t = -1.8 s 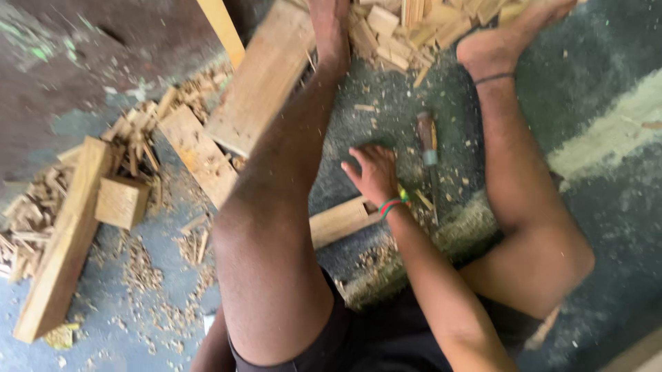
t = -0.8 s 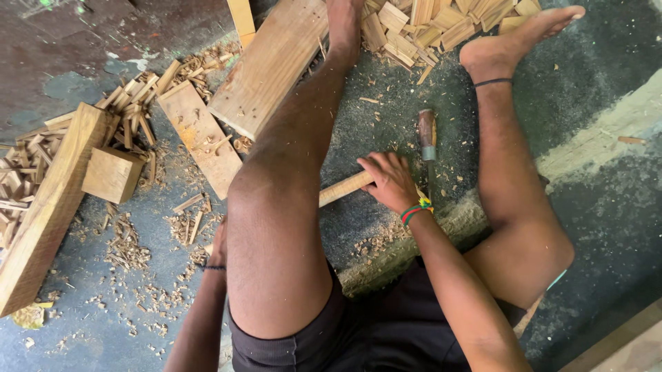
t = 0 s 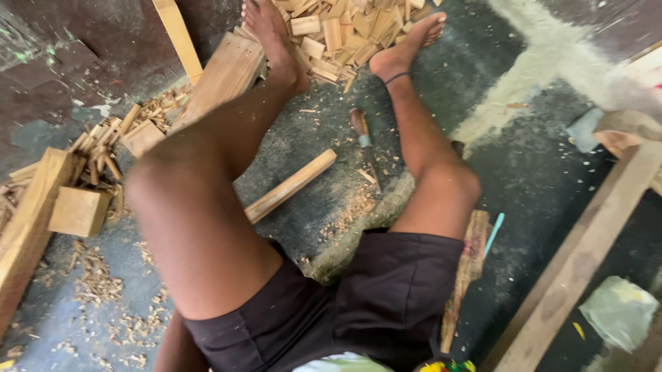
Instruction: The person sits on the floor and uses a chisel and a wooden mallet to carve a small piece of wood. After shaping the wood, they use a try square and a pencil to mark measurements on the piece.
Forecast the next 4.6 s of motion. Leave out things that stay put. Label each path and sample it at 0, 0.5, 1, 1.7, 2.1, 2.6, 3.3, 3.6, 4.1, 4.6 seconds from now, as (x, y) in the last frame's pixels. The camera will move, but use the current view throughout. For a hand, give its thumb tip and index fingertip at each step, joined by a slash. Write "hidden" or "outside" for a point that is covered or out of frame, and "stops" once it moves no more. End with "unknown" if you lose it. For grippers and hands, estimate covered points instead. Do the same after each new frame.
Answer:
narrow wooden piece with mortise: (277, 194) (277, 194) (277, 194) (277, 194) (277, 194) (295, 161) (296, 167) (302, 161) (299, 164) (300, 169)
turquoise pen: (493, 236) (493, 236) (493, 236) (493, 236) (493, 236) (479, 220) (527, 251) (488, 234) (477, 241) (490, 224)
left hand: (266, 188)/(263, 185) (233, 231)/(231, 228) (199, 235)/(195, 233) (121, 197)/(111, 191) (249, 154)/(227, 137) (289, 187)/(275, 171) (279, 174)/(280, 174) (285, 171)/(287, 171) (284, 170)/(285, 170) (288, 174)/(288, 179)
right hand: (389, 60)/(376, 44) (429, 0)/(423, 1) (455, 6)/(454, 16) (445, 11)/(447, 22) (483, 187)/(479, 176) (464, 236)/(478, 237) (509, 243)/(504, 242) (474, 242)/(479, 243) (481, 243)/(482, 246) (477, 239)/(486, 246)

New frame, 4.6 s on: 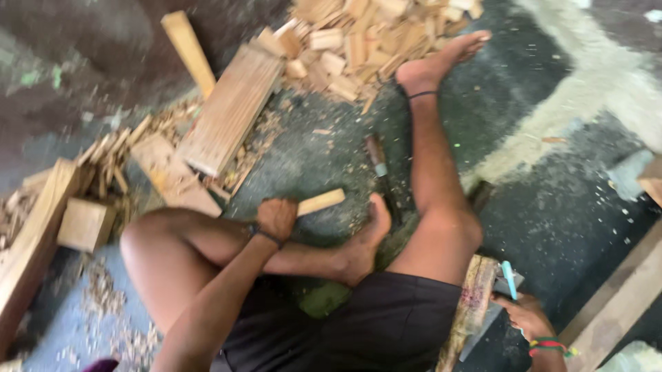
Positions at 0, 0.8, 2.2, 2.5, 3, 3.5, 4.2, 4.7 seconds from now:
narrow wooden piece with mortise: (304, 208) (308, 191) (292, 189) (293, 193) (288, 197) (288, 199) (293, 183) (290, 182)
turquoise pen: (510, 281) (529, 175) (403, 146) (380, 156) (324, 172) (327, 169) (353, 152) (374, 141)
metal try square: (486, 316) (480, 199) (307, 186) (312, 193) (316, 196) (317, 201) (311, 195) (312, 194)
left hand: (291, 210)/(291, 214) (298, 197)/(299, 192) (297, 170)/(285, 157) (297, 177)/(294, 158) (292, 175)/(298, 159) (296, 175)/(299, 162) stops
right hand: (494, 296)/(503, 305) (472, 86)/(475, 97) (375, 131)/(368, 144) (365, 141)/(356, 145) (310, 163)/(318, 156) (317, 155)/(326, 160) (335, 132)/(338, 135) (364, 120)/(350, 122)

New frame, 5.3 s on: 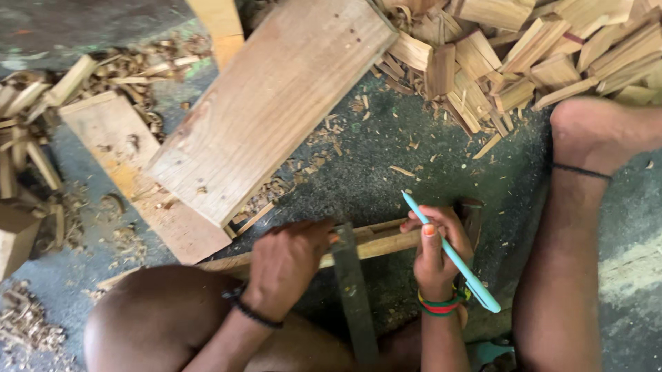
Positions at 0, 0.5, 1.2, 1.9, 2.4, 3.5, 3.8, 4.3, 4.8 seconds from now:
narrow wooden piece with mortise: (325, 255) (326, 252) (338, 248) (338, 250) (341, 248) stops
turquoise pen: (451, 251) (451, 255) (442, 272) (428, 294) (425, 294) (424, 305) (439, 311) (423, 295) (425, 301)
metal try square: (352, 286) (355, 285) (365, 280) (366, 283) (370, 282) stops
left hand: (327, 234)/(332, 222) (337, 232)/(341, 217) (348, 231)/(344, 215) (348, 234)/(345, 215) (351, 230)/(349, 213) stops
right hand: (431, 225)/(424, 208) (427, 225)/(423, 210) (401, 238)/(403, 229) (392, 257)/(394, 247) (389, 258)/(392, 247) (388, 278)/(391, 273) (405, 276)/(413, 269) (391, 266)/(396, 253) (392, 270)/(395, 253)

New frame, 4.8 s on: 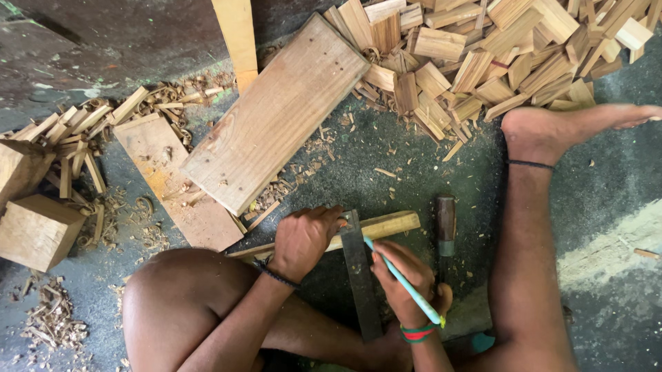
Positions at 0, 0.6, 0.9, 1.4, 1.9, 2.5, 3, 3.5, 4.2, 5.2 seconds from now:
turquoise pen: (403, 281) (427, 292) (468, 255) (430, 256) (409, 266) (407, 272) (403, 274) (396, 274) (423, 279) (461, 264)
right hand: (374, 256)/(376, 240) (397, 260)/(400, 254) (449, 225)/(451, 211) (403, 228)/(405, 217) (379, 240)/(381, 226) (378, 247)/(379, 233) (374, 249)/(375, 234) (372, 246)/(373, 233) (389, 256)/(390, 250) (448, 237)/(450, 219)

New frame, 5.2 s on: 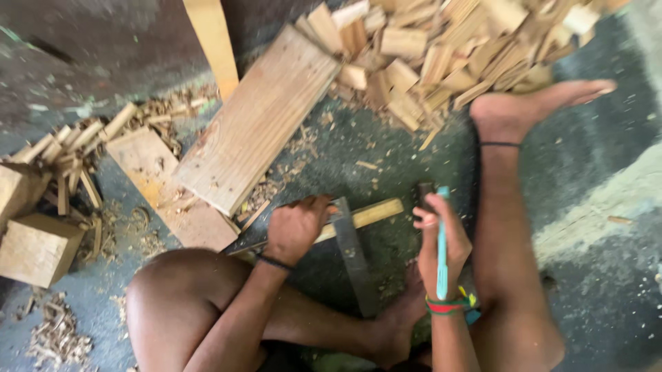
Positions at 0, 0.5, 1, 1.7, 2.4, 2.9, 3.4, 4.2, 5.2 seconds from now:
narrow wooden piece with mortise: (327, 229) (326, 238) (304, 245) (310, 252) (310, 252) (310, 252) (319, 252) (319, 237) (323, 245)
turquoise pen: (443, 243) (401, 230) (389, 244) (412, 263) (407, 256) (374, 292) (393, 256) (374, 236) (379, 244)
metal try square: (351, 251) (326, 307) (328, 282) (307, 252) (319, 252) (340, 250) (347, 258) (351, 258) (346, 245)
left hand: (332, 206)/(325, 200) (306, 231)/(295, 235) (312, 201)/(298, 212) (280, 206)/(268, 223) (305, 214)/(288, 229) (325, 196)/(314, 202) (336, 223)/(338, 208) stops
right hand: (428, 218)/(430, 201) (383, 225)/(394, 208) (373, 236)/(384, 219) (393, 246)/(400, 245) (376, 263)/(394, 253) (352, 285)/(371, 285) (372, 248)/(390, 227) (364, 237)/(365, 218) (361, 241)/(367, 213)

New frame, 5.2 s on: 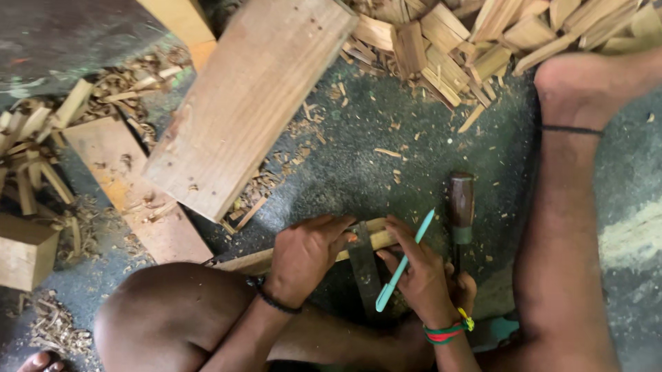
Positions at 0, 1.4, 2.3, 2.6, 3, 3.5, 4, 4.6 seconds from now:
narrow wooden piece with mortise: (336, 248) (332, 249) (333, 248) (333, 247) (334, 247) (336, 232) (338, 237) (336, 298)
turquoise pen: (404, 260) (408, 288) (408, 291) (409, 293) (407, 289) (428, 293) (417, 284) (453, 289)
metal try square: (363, 267) (363, 266) (364, 266) (364, 267) (364, 267) (365, 248) (365, 256) (406, 290)
left hand: (349, 238)/(350, 220) (347, 232)/(347, 214) (349, 231)/(347, 213) (347, 232)/(346, 214) (349, 231)/(347, 214) (340, 217)/(333, 213) (352, 222)/(351, 205) (375, 267)/(385, 244)
right hand: (382, 254)/(389, 223) (382, 263)/(388, 246) (383, 268)/(388, 253) (384, 269)/(388, 254) (382, 268)/(387, 253) (396, 277)/(399, 269) (387, 270)/(390, 258) (442, 277)/(445, 245)

